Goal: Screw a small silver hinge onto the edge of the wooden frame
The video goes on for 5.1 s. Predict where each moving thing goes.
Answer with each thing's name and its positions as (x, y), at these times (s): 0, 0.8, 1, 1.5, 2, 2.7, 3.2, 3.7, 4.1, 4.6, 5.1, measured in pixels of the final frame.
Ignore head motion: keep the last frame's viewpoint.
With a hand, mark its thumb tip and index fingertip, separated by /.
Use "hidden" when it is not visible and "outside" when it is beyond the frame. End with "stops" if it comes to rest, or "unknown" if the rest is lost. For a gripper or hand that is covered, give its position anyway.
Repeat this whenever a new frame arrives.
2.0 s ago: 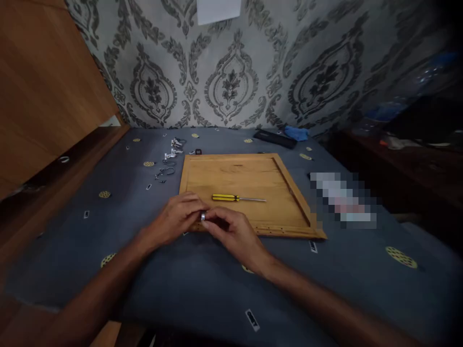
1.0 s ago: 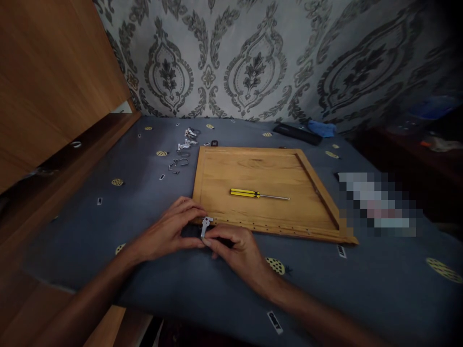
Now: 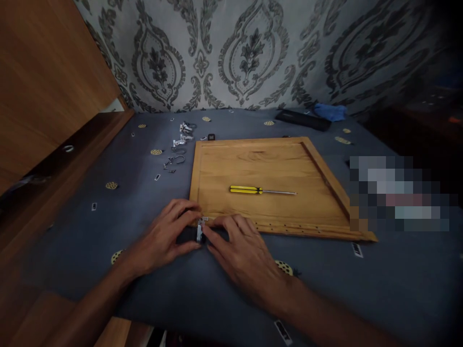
right hand: (207, 238)/(201, 227) (216, 237)/(207, 234) (215, 237)/(206, 232) (217, 235)/(204, 226) (216, 237)/(203, 225) (213, 237)/(201, 226) (211, 238)/(200, 227) (212, 238)/(201, 228) (216, 240)/(202, 229) (214, 238)/(201, 226) (213, 240)/(200, 228)

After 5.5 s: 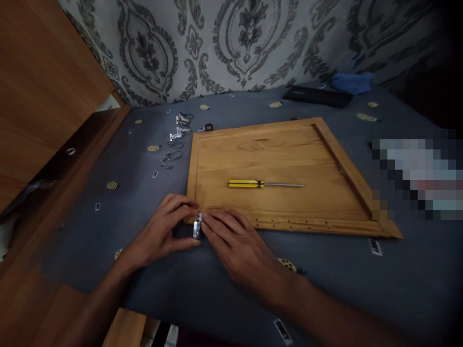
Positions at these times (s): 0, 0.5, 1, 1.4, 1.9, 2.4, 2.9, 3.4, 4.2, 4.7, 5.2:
left hand: (202, 240)/(199, 218) (202, 238)/(200, 217) (203, 238)/(199, 217) (200, 243)/(198, 206) (200, 240)/(198, 214) (201, 239)/(198, 215) (200, 241)/(198, 215) (200, 244)/(214, 212) (222, 289)/(231, 278) (200, 241)/(201, 212) (200, 237)/(201, 214)

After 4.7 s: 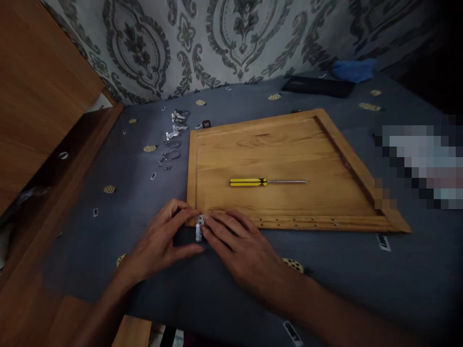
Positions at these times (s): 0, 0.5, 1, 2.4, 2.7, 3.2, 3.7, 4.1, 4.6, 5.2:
left hand: (203, 244)/(202, 214) (204, 241)/(203, 217) (203, 242)/(202, 217) (203, 242)/(202, 217) (203, 242)/(203, 216) (202, 242)/(202, 216) (203, 242)/(203, 216) (203, 241)/(202, 216) (170, 207)/(173, 202) (146, 152)/(145, 154)

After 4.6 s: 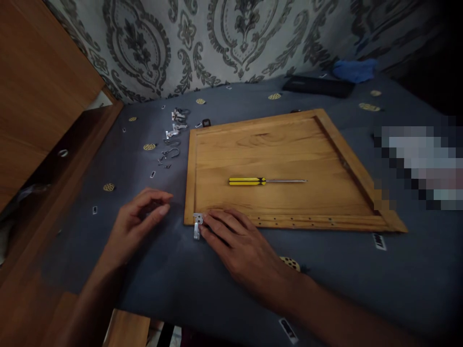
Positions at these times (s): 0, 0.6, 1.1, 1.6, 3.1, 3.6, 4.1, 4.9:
tiny metal screw: hidden hidden hidden hidden hidden (160, 174) (200, 216) (200, 215)
left hand: (169, 205)/(172, 200) (146, 150)/(145, 152) (152, 164)/(160, 162) (146, 164)/(156, 168) (145, 171)/(151, 175) (161, 177)/(159, 178) (202, 212)/(199, 219) (200, 213)/(200, 220)

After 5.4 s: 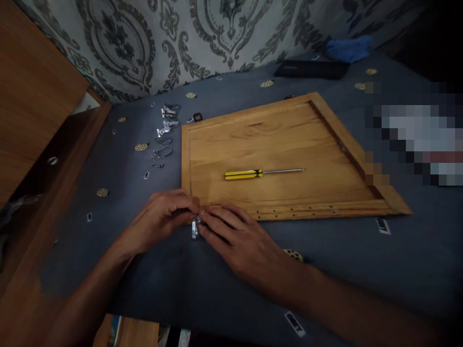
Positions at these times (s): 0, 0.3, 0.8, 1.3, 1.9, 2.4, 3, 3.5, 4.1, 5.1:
yellow and black screwdriver: (258, 173) (258, 173) (258, 173) (258, 173) (258, 173) (258, 173) (258, 173) (255, 172) (183, 170) (185, 187)
left hand: (200, 212)/(199, 219) (191, 210)/(196, 203) (200, 245)/(198, 211) (201, 241)/(196, 214) (203, 241)/(197, 217) (202, 239)/(196, 217) (201, 240)/(196, 216) (201, 240)/(196, 216) stops
right hand: (209, 238)/(198, 227) (208, 236)/(198, 227) (207, 236)/(198, 227) (206, 237)/(198, 228) (209, 238)/(197, 227) (209, 239)/(197, 226) (229, 214)/(212, 207) (263, 176)/(254, 174) (167, 180)/(187, 181) (179, 194)/(190, 199)

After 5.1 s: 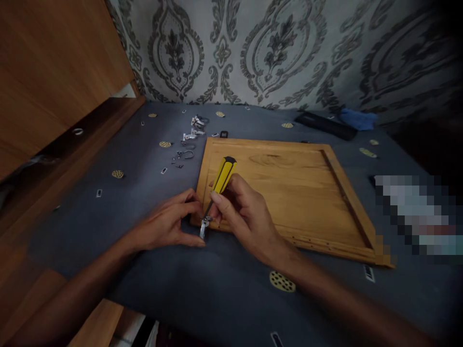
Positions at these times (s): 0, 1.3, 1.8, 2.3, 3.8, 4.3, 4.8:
yellow and black screwdriver: (218, 189) (215, 190) (218, 190) (227, 189) (229, 195) (228, 197) (241, 186)
right hand: (210, 193)/(216, 200) (198, 191)/(212, 188) (195, 195)/(216, 191) (200, 198)/(218, 190) (207, 198)/(222, 200) (203, 203)/(218, 202) (212, 188)/(222, 180)

